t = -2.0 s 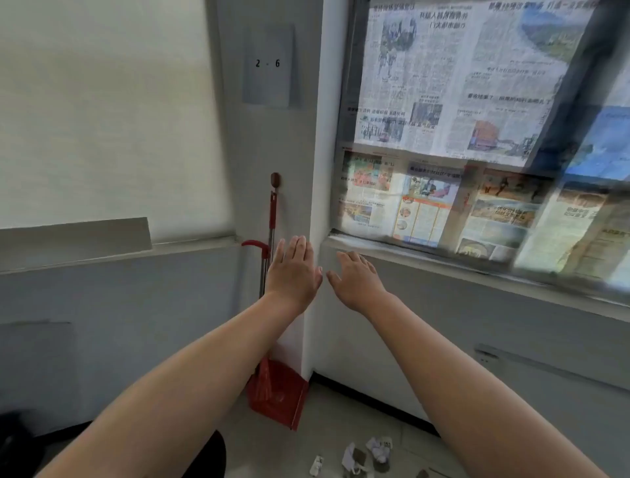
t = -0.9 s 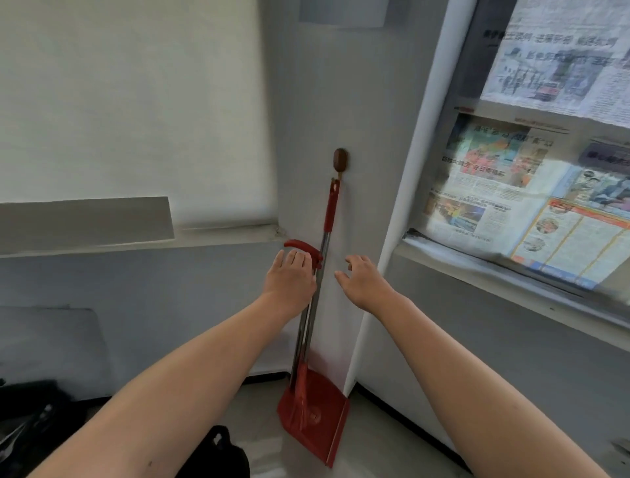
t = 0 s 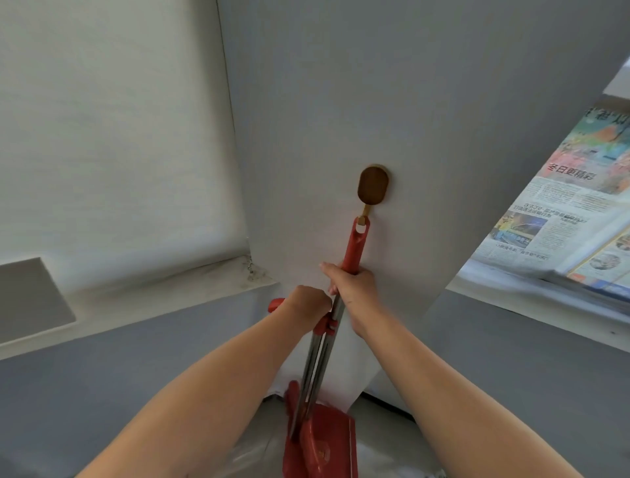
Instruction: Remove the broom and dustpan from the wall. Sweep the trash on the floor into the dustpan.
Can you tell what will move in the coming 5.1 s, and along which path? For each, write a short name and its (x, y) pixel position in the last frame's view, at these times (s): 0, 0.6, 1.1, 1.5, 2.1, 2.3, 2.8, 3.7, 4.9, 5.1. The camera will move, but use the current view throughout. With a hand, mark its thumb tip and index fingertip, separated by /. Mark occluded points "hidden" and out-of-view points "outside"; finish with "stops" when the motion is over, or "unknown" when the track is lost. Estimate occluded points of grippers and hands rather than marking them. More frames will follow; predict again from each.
red broom with metal pole: (329, 340) outside hidden hidden hidden hidden outside outside outside outside
red long-handled dustpan: (321, 439) (342, 470) outside outside outside outside outside outside outside outside
left hand: (328, 315)/(318, 330) (404, 424)/(384, 444) outside outside outside outside outside outside unknown
right hand: (324, 265)/(332, 279) (436, 372)/(460, 405) outside unknown

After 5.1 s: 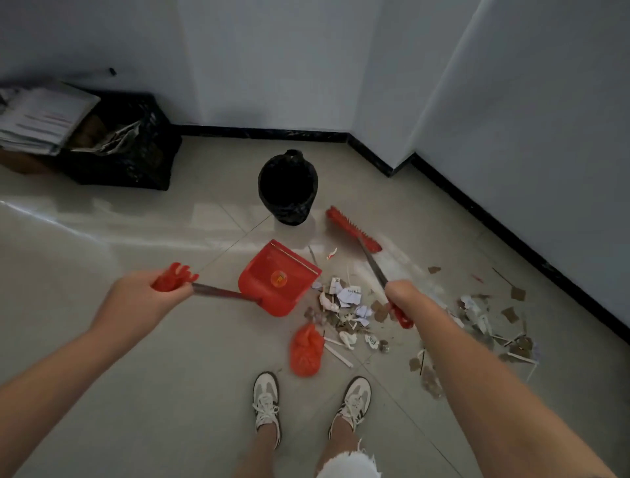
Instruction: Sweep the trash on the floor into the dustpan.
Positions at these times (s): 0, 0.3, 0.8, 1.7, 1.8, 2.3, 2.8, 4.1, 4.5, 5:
red broom with metal pole: (375, 266) (355, 303) (357, 335) (403, 350) (422, 353) (558, 386) outside (511, 352) (503, 295) (485, 368)
red long-handled dustpan: (276, 279) (235, 277) (202, 294) (232, 289) (253, 295) (399, 304) (477, 283) (430, 245) (413, 214) (420, 214)
crumpled red plastic bag: (306, 351) (306, 351) (306, 351) (344, 362) (358, 363) (408, 370) (408, 370) (386, 366) (363, 361) (363, 361)
pile of paper and cardboard scraps: (354, 313) (344, 315) (324, 345) (377, 332) (390, 332) (477, 347) (477, 347) (450, 327) (450, 320) (443, 340)
left hand: (195, 287)/(186, 289) (191, 287)/(186, 285) (161, 283)/(148, 292) (200, 282)/(191, 284) (224, 286)/(214, 288) (374, 282)/(350, 282) (455, 265)/(453, 255) (427, 237)/(427, 237) (410, 197)/(404, 196) (418, 199)/(413, 194)
right hand: (394, 300)/(387, 306) (382, 341)/(386, 343) (426, 392)/(413, 377) (484, 359)/(451, 342) (515, 369)/(478, 351) outside outside (547, 433)/(527, 402) (528, 330)/(515, 331) (525, 445)/(510, 420)

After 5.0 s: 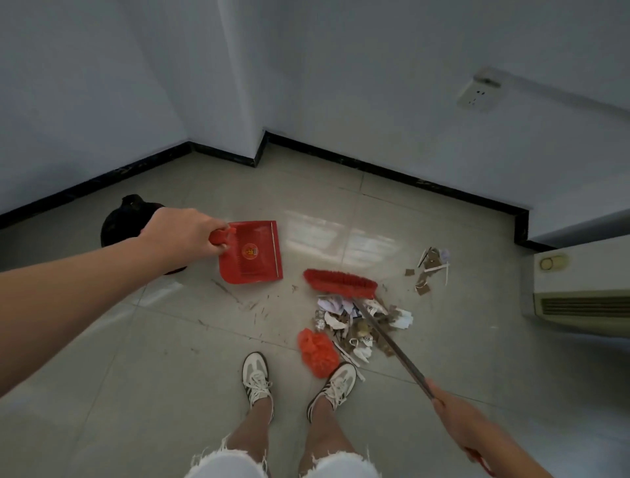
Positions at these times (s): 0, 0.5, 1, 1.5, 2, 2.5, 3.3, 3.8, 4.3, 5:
red broom with metal pole: (389, 340) (480, 289) (496, 284) (413, 352) (443, 363) (463, 451) (349, 371) (249, 335) (297, 351) (239, 303)
red long-handled dustpan: (249, 251) (358, 234) (387, 230) (346, 238) (306, 260) (285, 292) (246, 289) (221, 277) (200, 272) (169, 262)
crumpled red plastic bag: (318, 353) (318, 353) (318, 353) (318, 353) (318, 353) (318, 353) (318, 353) (269, 367) stops
pile of paper and cardboard scraps: (354, 322) (372, 311) (372, 311) (359, 317) (350, 334) (350, 334) (321, 316) (242, 290) (211, 296) (237, 288)
left hand: (235, 241)/(232, 232) (334, 234)/(332, 228) (352, 230)/(349, 221) (327, 237)/(324, 229) (282, 228)/(272, 222) (248, 275)/(243, 260) (251, 270)/(249, 264) (220, 257)/(220, 255) (167, 252)/(175, 244) (135, 241)/(137, 238)
right hand: (438, 395)/(423, 376) (514, 339)/(506, 329) (510, 331)/(502, 323) (443, 430)/(426, 395) (469, 444)/(469, 461) outside (347, 423)/(345, 416) (232, 384)/(234, 379) (309, 429)/(301, 398) (246, 364)/(247, 348)

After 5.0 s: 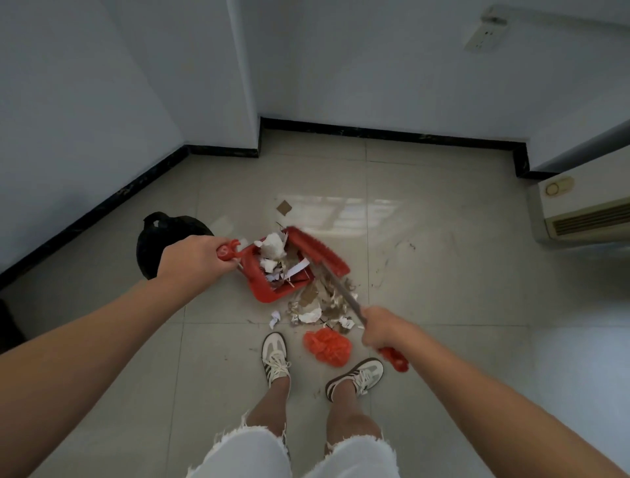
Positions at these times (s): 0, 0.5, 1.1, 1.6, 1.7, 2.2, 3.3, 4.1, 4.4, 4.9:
red broom with metal pole: (342, 290) (359, 269) (298, 224) (307, 275) (323, 275) (411, 320) (353, 415) (331, 427) (379, 405) (399, 392)
red long-handled dustpan: (274, 267) (251, 260) (232, 245) (235, 255) (238, 260) (248, 317) (197, 426) (224, 399) (213, 427) outside
pile of paper and cardboard scraps: (295, 280) (296, 289) (296, 289) (296, 289) (296, 289) (296, 289) (284, 326) (267, 331) (265, 332) (260, 335)
left hand: (239, 254)/(234, 251) (215, 254)/(213, 250) (208, 238)/(204, 239) (210, 243)/(204, 248) (208, 251)/(206, 252) (170, 324)/(172, 306) (158, 427)/(161, 412) (189, 402)/(188, 392) (149, 464)/(153, 439) outside
right hand: (374, 342)/(363, 328) (421, 310)/(390, 287) (325, 260)/(315, 245) (375, 320)/(347, 290) (391, 327)/(367, 290) (466, 386)/(441, 355) (372, 471)/(365, 453) outside/(372, 451) outside/(411, 430) (447, 417)/(450, 416)

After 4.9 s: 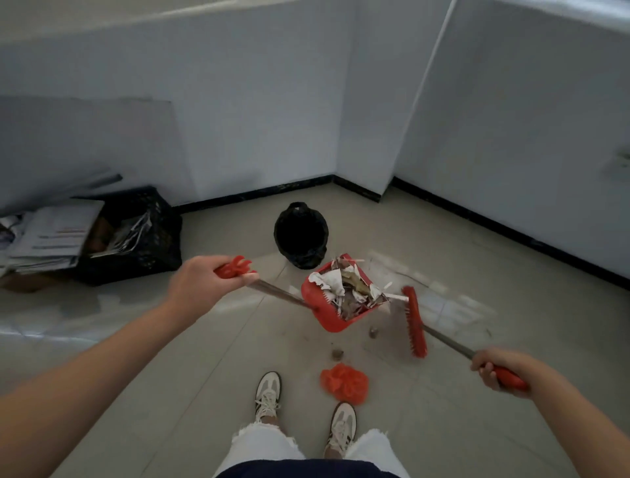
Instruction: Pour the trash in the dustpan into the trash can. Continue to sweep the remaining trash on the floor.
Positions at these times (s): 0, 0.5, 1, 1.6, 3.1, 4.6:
red broom with metal pole: (447, 341) (429, 343) (406, 340) (397, 342) (397, 335) (319, 218)
red long-handled dustpan: (340, 294) (340, 265) (310, 257) (301, 242) (285, 203) (205, 236)
pile of paper and cardboard scraps: (346, 287) (342, 238) (325, 236) (310, 229) (300, 238) (300, 238)
left hand: (259, 276)/(247, 271) (198, 307)/(198, 322) (188, 325)/(185, 351) (183, 333)/(180, 358) (226, 340)/(227, 360) (201, 238)/(195, 244)
right hand: (481, 377)/(484, 370) (472, 376)/(460, 359) (460, 373)/(446, 356) (449, 371)/(427, 353) (449, 360)/(431, 338) (332, 225)/(334, 219)

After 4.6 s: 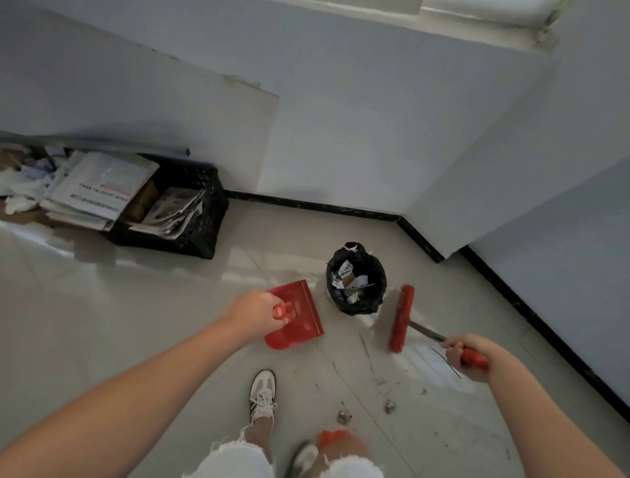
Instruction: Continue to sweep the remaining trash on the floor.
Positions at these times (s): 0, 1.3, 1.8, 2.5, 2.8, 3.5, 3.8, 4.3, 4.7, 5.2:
red broom with metal pole: (429, 333) (315, 240) (321, 322) (400, 382) (374, 359) (502, 473) (557, 451) (524, 433) outside outside
red long-handled dustpan: (292, 314) (255, 259) (216, 283) (260, 312) (286, 325) (358, 362) (424, 382) (454, 383) (437, 375) (417, 350)
left hand: (288, 317)/(277, 319) (206, 266)/(201, 262) (180, 275)/(173, 277) (231, 305)/(232, 298) (255, 310)/(254, 304) (334, 347)/(335, 341) (396, 365)/(393, 357) (416, 365)/(415, 354) (418, 365)/(413, 357) (415, 326)/(406, 321)
right hand: (445, 354)/(452, 349) (340, 262)/(340, 265) (370, 357)/(354, 341) (468, 448)/(434, 408) (409, 414)/(396, 389) outside outside outside outside outside

